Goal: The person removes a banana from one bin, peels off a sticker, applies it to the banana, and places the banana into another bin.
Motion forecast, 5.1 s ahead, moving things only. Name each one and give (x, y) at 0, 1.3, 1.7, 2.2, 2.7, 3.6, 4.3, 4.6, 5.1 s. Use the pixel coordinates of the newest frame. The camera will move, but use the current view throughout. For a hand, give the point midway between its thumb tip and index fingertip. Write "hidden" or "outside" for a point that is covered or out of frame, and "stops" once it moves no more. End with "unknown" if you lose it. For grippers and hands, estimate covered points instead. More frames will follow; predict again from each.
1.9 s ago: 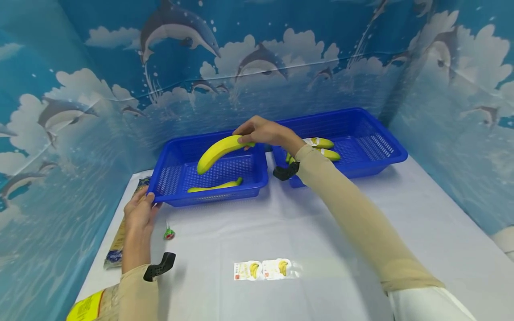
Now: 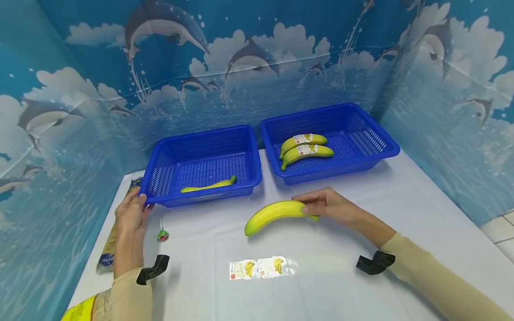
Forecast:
white banana sticker: (271, 267) (271, 267) (271, 267) (271, 267) (271, 264) (285, 261) (290, 258) stops
clear sticker backing strip: (290, 266) (290, 266) (290, 266) (290, 266) (289, 262) (298, 260) (302, 258) stops
left hand: (149, 191) (131, 180) (221, 205) (262, 265) (263, 269) (278, 257) (285, 252) stops
right hand: (305, 206) (305, 212) (306, 211) (307, 212) (306, 214) (297, 245) (290, 252) stops

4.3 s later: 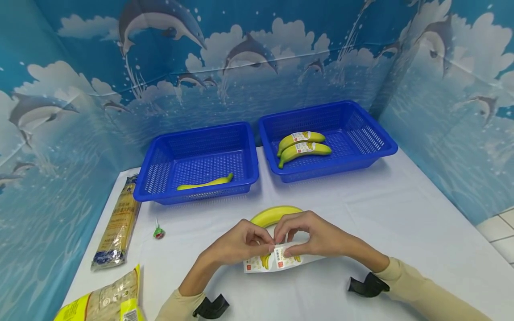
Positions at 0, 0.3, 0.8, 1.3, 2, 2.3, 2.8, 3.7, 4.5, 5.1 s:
white banana sticker: (288, 257) (288, 254) (289, 254) (289, 256) (289, 258) (291, 259) (288, 256) (286, 224) (280, 216) (277, 215)
clear sticker backing strip: (300, 257) (300, 253) (299, 253) (299, 254) (299, 256) (304, 260) (304, 273) (300, 276) stops
left hand: (282, 251) (283, 249) (283, 248) (285, 250) (285, 251) (283, 253) (283, 265) (272, 238) (266, 222) (266, 222)
right hand: (287, 251) (288, 248) (289, 248) (290, 251) (291, 254) (293, 255) (293, 246) (288, 217) (281, 208) (280, 209)

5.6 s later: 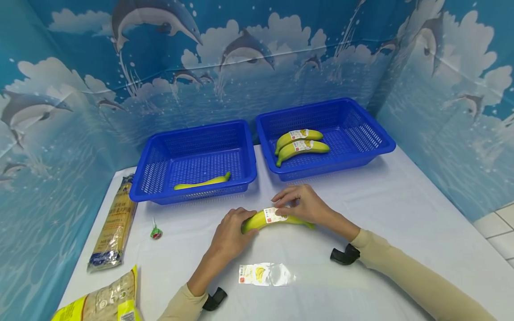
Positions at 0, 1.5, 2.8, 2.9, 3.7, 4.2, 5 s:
yellow banana: (275, 216) (276, 215) (306, 186) (311, 180) (309, 142) (305, 139) (305, 152)
white banana sticker: (275, 215) (277, 215) (308, 186) (313, 179) (312, 141) (308, 137) (307, 151)
left hand: (264, 221) (273, 217) (273, 188) (272, 183) (276, 173) stops
right hand: (282, 211) (291, 213) (318, 177) (323, 170) (319, 133) (316, 132) (316, 146)

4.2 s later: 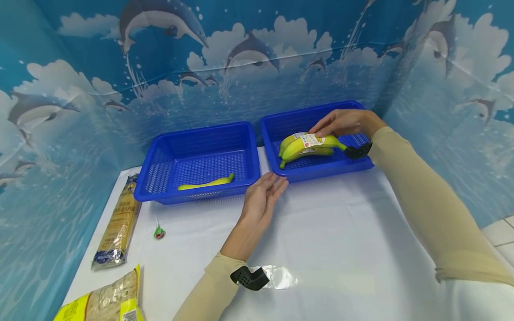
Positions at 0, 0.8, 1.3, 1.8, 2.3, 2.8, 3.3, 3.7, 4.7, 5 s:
yellow banana: (310, 142) (310, 154) stops
white banana sticker: (312, 140) (311, 155) stops
right hand: (320, 135) (321, 149) (321, 147) (316, 138) (302, 140) (274, 160) (259, 166) (258, 168) (238, 161) (219, 154)

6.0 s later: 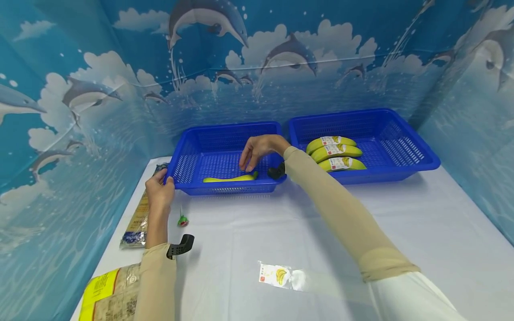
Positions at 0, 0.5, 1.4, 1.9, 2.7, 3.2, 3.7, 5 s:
yellow banana: (231, 179) (231, 179) (231, 178) (220, 161) (220, 161) (223, 163) (225, 161) (277, 199)
right hand: (252, 169) (258, 174) (258, 179) (242, 165) (249, 157) (251, 163) (247, 153) (316, 176)

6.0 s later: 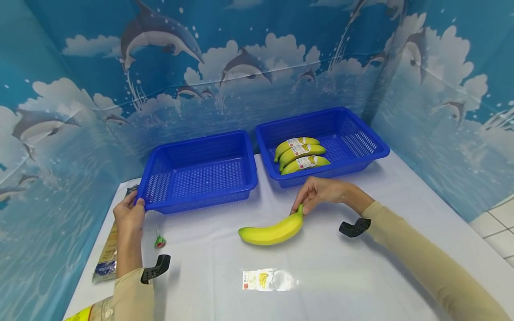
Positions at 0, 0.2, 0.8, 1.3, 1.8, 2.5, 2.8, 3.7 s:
left hand: (143, 195) (143, 195) (142, 195) (142, 194) (147, 180) (248, 223) (265, 260) (261, 275)
right hand: (306, 212) (305, 212) (303, 211) (301, 207) (305, 202) (305, 219) (304, 227) (301, 242)

